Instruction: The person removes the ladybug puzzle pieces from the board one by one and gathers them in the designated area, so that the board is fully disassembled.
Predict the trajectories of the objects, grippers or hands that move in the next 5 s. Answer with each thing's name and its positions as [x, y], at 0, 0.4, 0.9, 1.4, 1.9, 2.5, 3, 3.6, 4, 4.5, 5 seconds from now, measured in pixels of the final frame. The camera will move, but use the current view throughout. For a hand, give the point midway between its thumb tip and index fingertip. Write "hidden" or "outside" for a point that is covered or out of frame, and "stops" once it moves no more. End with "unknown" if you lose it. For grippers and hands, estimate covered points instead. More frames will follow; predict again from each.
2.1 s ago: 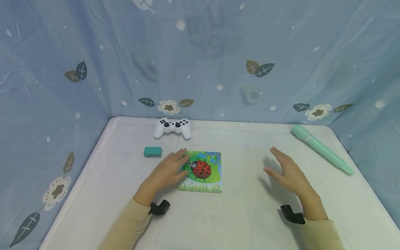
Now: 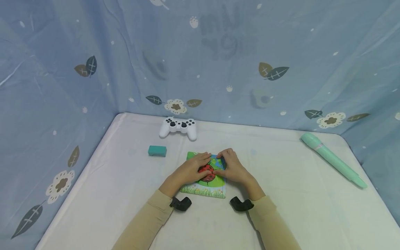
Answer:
blue and green corner puzzle piece: [217, 163] [217, 163] [219, 163] [250, 155] [282, 163] [289, 166] stops
right hand: [216, 166] [219, 165] [222, 163] [253, 156] [287, 161] [293, 166] [295, 166] [277, 158] [245, 156] [215, 164] [209, 165]

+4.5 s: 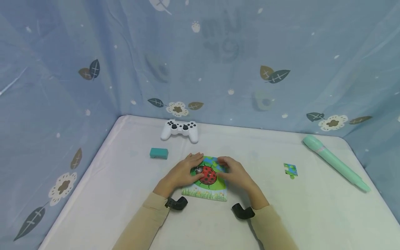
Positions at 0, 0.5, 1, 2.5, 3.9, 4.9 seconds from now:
blue, green and red edge puzzle piece: [209, 165] [208, 165] [208, 164] [240, 157] [267, 164] [267, 164]
right hand: [217, 167] [211, 167] [211, 166] [245, 158] [273, 164] [239, 159]

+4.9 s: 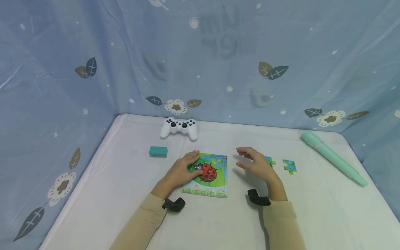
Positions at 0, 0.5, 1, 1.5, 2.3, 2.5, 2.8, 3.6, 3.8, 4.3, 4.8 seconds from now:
green corner puzzle piece with antenna: hidden [196, 161] [194, 162] [195, 161] [195, 160] [195, 161] [197, 160] [205, 155] [211, 155] [238, 157] [244, 156]
right hand: [238, 157] [207, 164] [198, 165] [198, 163] [199, 161] [199, 160] [200, 160] [209, 155] [216, 155] [244, 156] [250, 156]

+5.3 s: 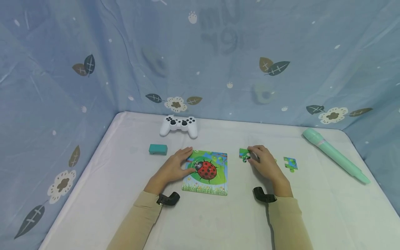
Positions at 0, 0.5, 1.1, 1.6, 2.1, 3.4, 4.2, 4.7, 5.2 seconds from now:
red and light green edge puzzle piece: [217, 173] [217, 173] [217, 173] [218, 173] [217, 172] [221, 168] [278, 170] [292, 179] [292, 180]
left hand: [195, 161] [196, 161] [212, 176] [211, 176] unknown
right hand: [250, 154] [239, 157] [222, 173] [222, 174] [222, 174] [228, 168] [285, 173] [299, 181] [299, 182]

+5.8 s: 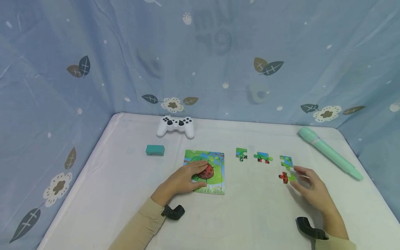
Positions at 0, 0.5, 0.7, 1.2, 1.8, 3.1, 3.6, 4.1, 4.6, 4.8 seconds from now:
red black-spotted center puzzle piece: [205, 173] [205, 173] [205, 173] [205, 173] [203, 170] [212, 165] [246, 168] [265, 175] stops
left hand: [208, 176] [205, 174] [201, 175] [199, 175] unknown
right hand: [294, 176] [256, 171] [235, 172] [204, 169] [202, 172] [214, 163] [249, 168] [268, 174] stops

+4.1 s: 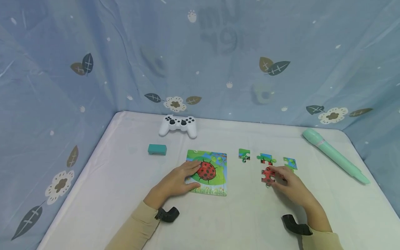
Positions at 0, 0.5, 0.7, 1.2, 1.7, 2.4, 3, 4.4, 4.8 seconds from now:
green edge puzzle piece with ladybug face: hidden hidden hidden hidden [195, 171] [195, 171] [195, 171] [206, 163] [238, 166]
right hand: [271, 176] [271, 176] [272, 176] [261, 173] [223, 172] [199, 172] [198, 172] [209, 164] [240, 167]

